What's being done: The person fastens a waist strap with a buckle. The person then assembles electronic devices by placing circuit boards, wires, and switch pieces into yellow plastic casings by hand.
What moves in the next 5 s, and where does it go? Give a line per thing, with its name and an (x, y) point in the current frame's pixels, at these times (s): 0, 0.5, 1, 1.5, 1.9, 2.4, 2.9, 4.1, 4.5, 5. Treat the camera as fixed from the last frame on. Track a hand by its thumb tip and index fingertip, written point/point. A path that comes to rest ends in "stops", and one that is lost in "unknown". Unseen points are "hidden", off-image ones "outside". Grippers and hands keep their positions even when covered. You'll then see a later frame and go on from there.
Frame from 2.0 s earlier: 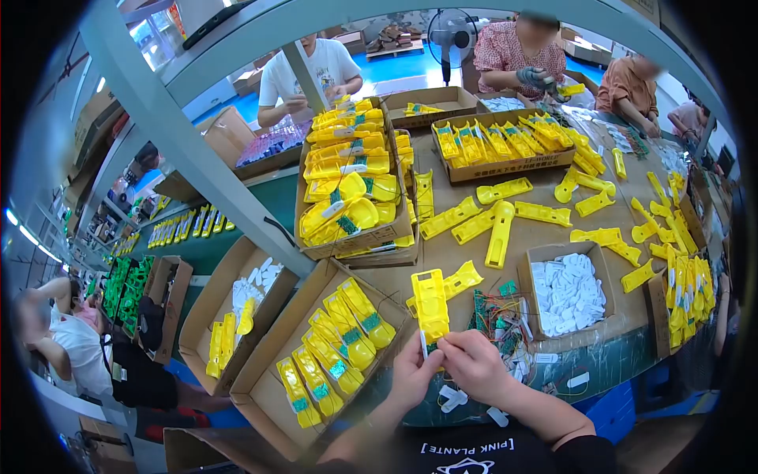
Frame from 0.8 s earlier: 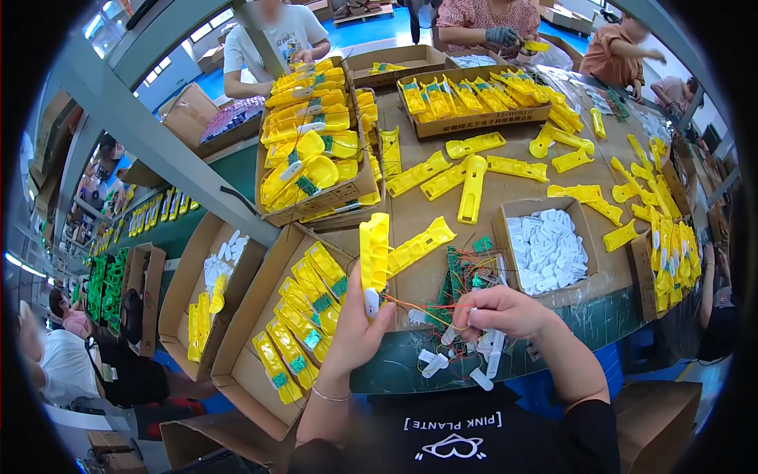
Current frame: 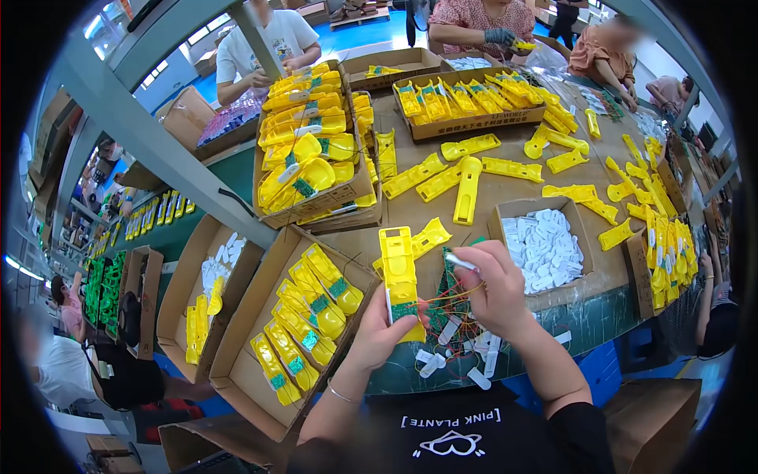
yellow plastic casing: (400, 282) (394, 283) (401, 291) (401, 304) (400, 294) (412, 297) (452, 297) (430, 333) (395, 329) (287, 320)
green circuit board with wires and white tab: (404, 312) (398, 314) (404, 323) (402, 334) (407, 333) (417, 333) hidden (421, 369) (390, 365) (296, 341)
yellow plastic casing: (467, 191) (467, 191) (467, 191) (467, 191) (467, 191) (467, 191) (467, 191) (467, 191) (467, 191) (466, 166)
left hand: (413, 317)/(405, 281) (410, 321)/(405, 286) (413, 329)/(415, 294) (374, 318)/(415, 304) (421, 349)/(403, 294) (427, 342)/(411, 298) (428, 339)/(436, 294) (423, 384)/(427, 328) (397, 370)/(394, 333) (296, 338)/(265, 319)
right hand: (465, 266)/(466, 252) (504, 362)/(456, 320) (481, 304)/(469, 290) (466, 289)/(460, 268) (428, 339)/(427, 325) (442, 313)/(443, 302) (480, 254)/(457, 258) (444, 311)/(436, 286) (419, 288)/(408, 269) (460, 199)/(477, 170)

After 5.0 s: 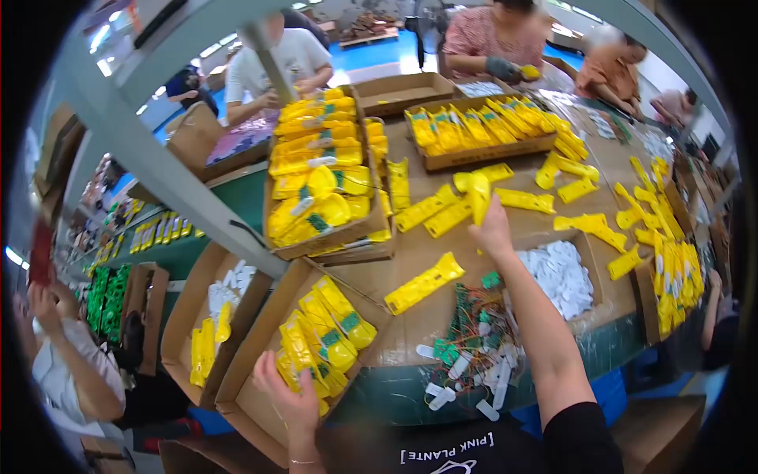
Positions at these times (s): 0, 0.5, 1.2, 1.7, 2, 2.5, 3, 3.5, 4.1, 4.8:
yellow plastic casing: (480, 199) (462, 361) (413, 317) (422, 329) (414, 336) (398, 341) (396, 346) (380, 345) (379, 312) (398, 316)
white plastic switch piece: hidden hidden hidden (444, 347) (432, 356) (409, 360) (405, 364) (392, 370) (394, 344) (392, 349)
green circuit board with wires and white tab: hidden hidden hidden hidden hidden hidden (444, 347) (480, 294) (447, 322) (409, 352)
left hand: (308, 372)/(276, 353) (439, 388)/(439, 350) (429, 359)/(395, 316) (438, 366)/(411, 315) (439, 378)/(404, 323) (415, 369)/(400, 339) (413, 372)/(402, 347) (400, 376)/(388, 343) (403, 354)/(400, 308) (388, 347)/(408, 321)
right hand: (473, 233)/(490, 203) (504, 346)/(497, 321) (536, 267)/(538, 259) (455, 353)/(459, 340) (435, 368)/(440, 358) (475, 291)/(472, 286) (449, 347)/(454, 338) (480, 306)/(486, 307) (458, 321)/(463, 306) (417, 354)/(424, 342)

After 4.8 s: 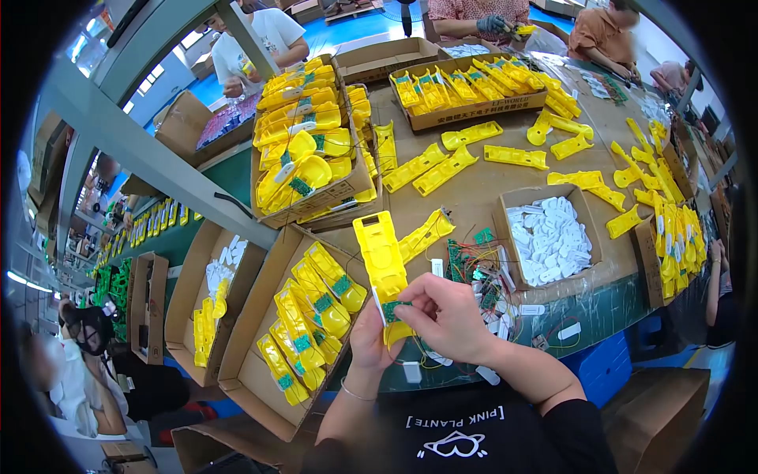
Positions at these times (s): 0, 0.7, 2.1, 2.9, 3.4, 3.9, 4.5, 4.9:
yellow plastic casing: (384, 274) (393, 278) (369, 256) (395, 273) (363, 294) (397, 279) (449, 323) (436, 338)
white plastic switch piece: (379, 308) (388, 313) (366, 296) (400, 316) (388, 329) (401, 320) (418, 345) (406, 352)
green circuit board with wires and white tab: (396, 310) (403, 316) (373, 296) (414, 311) (401, 314) (412, 316) (421, 348) (426, 369)
left hand: (374, 305)/(395, 279) (382, 316)/(401, 290) (386, 302)/(359, 255) (432, 312)/(413, 289) (426, 314)/(397, 299) (431, 319)/(406, 288) (443, 366)/(438, 310) (434, 377)/(432, 325)
right hand: (402, 311)/(409, 298) (423, 329)/(412, 307) (456, 343)/(449, 345) (425, 322)/(436, 311) (417, 327)/(428, 318) (432, 322)/(437, 306) (462, 287)/(456, 249) (457, 312)/(449, 287)

